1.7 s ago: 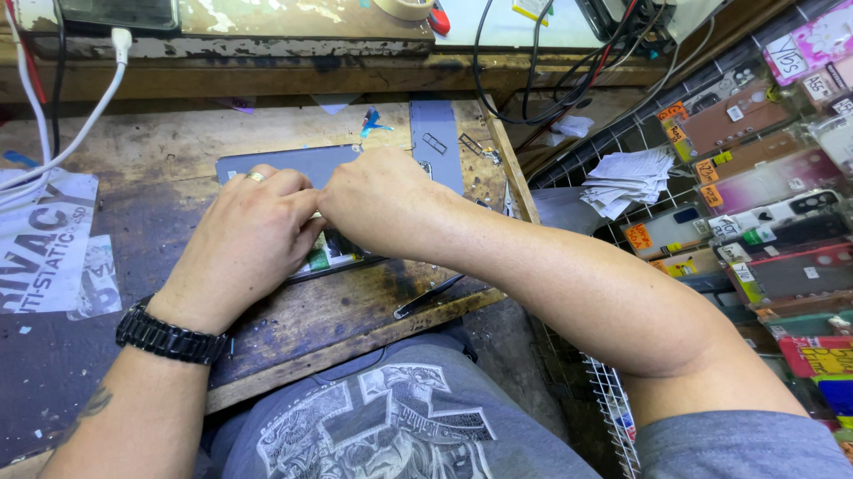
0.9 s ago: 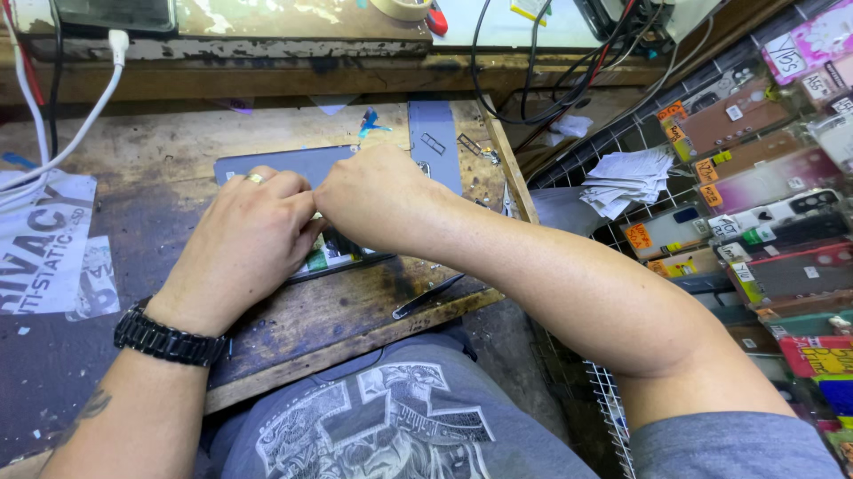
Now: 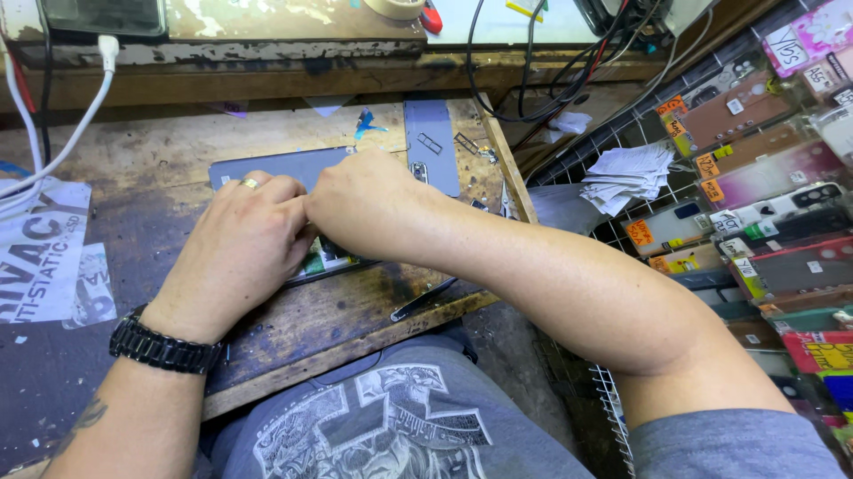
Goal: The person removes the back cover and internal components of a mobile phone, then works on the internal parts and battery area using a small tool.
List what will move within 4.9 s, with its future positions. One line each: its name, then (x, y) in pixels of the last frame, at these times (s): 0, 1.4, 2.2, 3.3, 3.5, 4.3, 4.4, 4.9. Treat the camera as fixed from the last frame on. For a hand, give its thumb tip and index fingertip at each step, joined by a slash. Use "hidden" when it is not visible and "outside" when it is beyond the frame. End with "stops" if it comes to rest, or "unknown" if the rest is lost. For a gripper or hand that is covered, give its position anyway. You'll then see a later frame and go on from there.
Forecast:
small precision screwdriver: hidden (438, 220) (426, 227) (371, 207) (370, 207) (332, 229) (338, 218) (332, 214)
left hand: (311, 230)/(302, 227) (336, 271)/(331, 216) (331, 276)/(320, 229) (332, 273)/(325, 225) (334, 275)/(325, 226) (335, 274)/(329, 221) (345, 261)/(345, 213) (347, 228)/(346, 220)
right hand: (332, 218)/(344, 219) (436, 225)/(435, 206) (427, 235)/(423, 213) (369, 221)/(374, 179) (371, 223)/(376, 181) (347, 233)/(329, 204) (346, 226)/(338, 194) (345, 214)/(333, 187)

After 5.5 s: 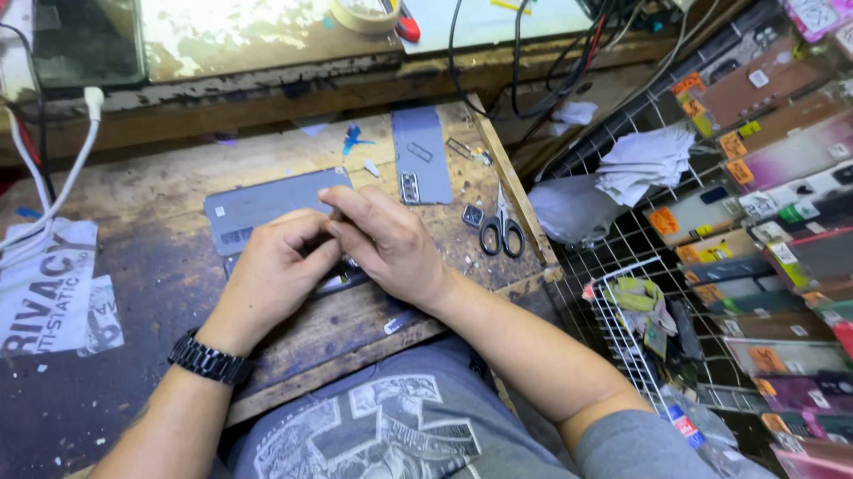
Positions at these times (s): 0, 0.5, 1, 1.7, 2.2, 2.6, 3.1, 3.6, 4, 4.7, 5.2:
small precision screwdriver: (331, 220) (332, 221) (339, 216) (338, 215) (341, 216) (342, 217) (337, 215) (340, 214) (347, 219) (373, 217) (392, 222)
left hand: (338, 242)/(337, 236) (338, 244)/(337, 237) (339, 246)/(334, 234) (337, 247)/(334, 236) (337, 249)/(332, 239) (337, 249)/(332, 232) (335, 239)/(334, 228) (337, 246)/(332, 236) (335, 254)/(332, 240) (333, 259)/(329, 243) (331, 263)/(327, 243)
right hand: (332, 225)/(324, 188) (338, 230)/(326, 197) (341, 226)/(334, 187) (337, 230)/(332, 187) (338, 232)/(333, 188) (337, 233)/(333, 188) (333, 225)/(328, 187) (340, 224)/(336, 185) (344, 231)/(346, 188) (364, 219)/(370, 189) (388, 223)/(399, 193)

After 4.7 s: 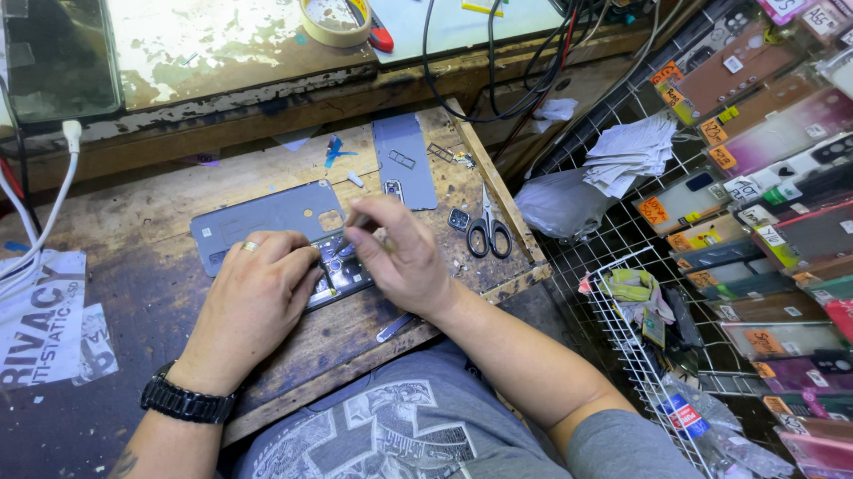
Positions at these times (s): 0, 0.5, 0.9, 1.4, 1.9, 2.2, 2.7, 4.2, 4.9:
small precision screwdriver: (355, 232) (374, 235) (369, 237) (356, 248) (347, 239) (364, 241) (356, 239) (381, 246) (362, 253)
left hand: (319, 275)/(314, 260) (317, 279)/(312, 259) (318, 279)/(311, 260) (316, 276)/(309, 259) (314, 277)/(309, 260) (317, 280)/(310, 262) (314, 280)/(307, 262) (316, 279)/(307, 261) (331, 302)/(317, 265)
right hand: (346, 234)/(349, 205) (371, 236)/(378, 206) (365, 244)/(368, 215) (351, 258)/(350, 231) (345, 250)/(337, 218) (361, 240)/(360, 216) (361, 243)/(349, 212) (377, 263)/(378, 223) (359, 264)/(363, 238)

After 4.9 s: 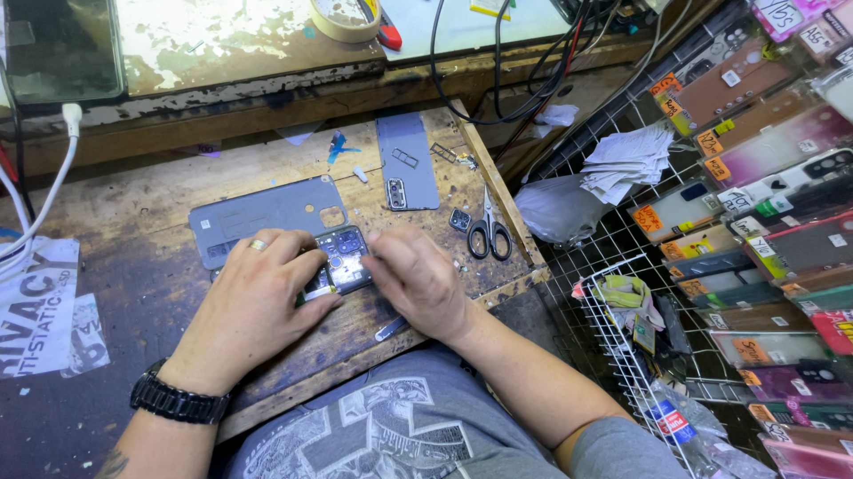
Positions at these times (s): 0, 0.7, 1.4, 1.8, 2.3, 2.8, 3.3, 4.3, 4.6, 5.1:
small precision screwdriver: (369, 250) (362, 249) (372, 240) (384, 242) (362, 264) (355, 268) (332, 275) (331, 271) (335, 270) (395, 246)
right hand: (364, 261)/(372, 236) (370, 258)/(357, 231) (375, 254)/(369, 219) (373, 265)/(377, 217) (361, 279)/(368, 235) (351, 283)/(356, 245) (338, 282)/(322, 257) (342, 289)/(338, 250) (339, 279)/(332, 245) (390, 269)/(404, 213)

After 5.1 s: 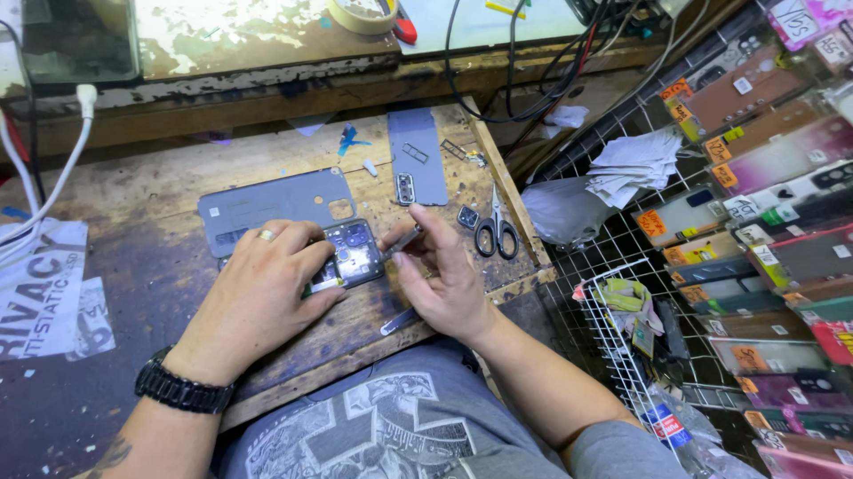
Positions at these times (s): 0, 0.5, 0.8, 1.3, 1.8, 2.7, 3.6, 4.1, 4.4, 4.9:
opened smartphone with exposed battery: (312, 265) (311, 267) (308, 268) (314, 269) (316, 274) (307, 278) (302, 282) (302, 273) stops
small precision screwdriver: (404, 241) (387, 261) (381, 258) (375, 250) (373, 258) (383, 268) (299, 277) (260, 268) (258, 270) (245, 269)
left hand: (338, 298)/(330, 256) (337, 297)/(329, 255) (337, 296)/(329, 252) (330, 292)/(317, 258) (308, 275)/(302, 260) (301, 268)/(295, 254) (236, 255)/(233, 244) (238, 281)/(239, 259) stops
right hand: (397, 264)/(415, 208) (384, 279)/(391, 239) (386, 269)/(382, 242) (383, 267)/(371, 231) (378, 273)/(357, 243) (378, 280)/(384, 238) (306, 284)/(302, 252) (268, 275)/(260, 245) (266, 279)/(257, 249) (252, 285)/(242, 258)

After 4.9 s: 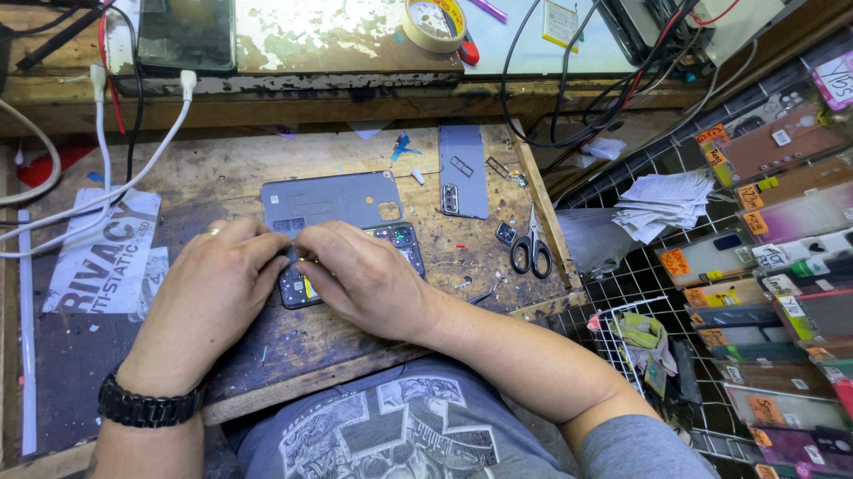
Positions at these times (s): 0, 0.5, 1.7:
opened smartphone with exposed battery: (350, 265) (351, 266) (367, 270)
left hand: (282, 265)/(284, 245) (303, 270)/(297, 246) (336, 317)/(328, 240)
right hand: (305, 271)/(301, 244) (371, 230)/(352, 214) (401, 286)/(413, 233)

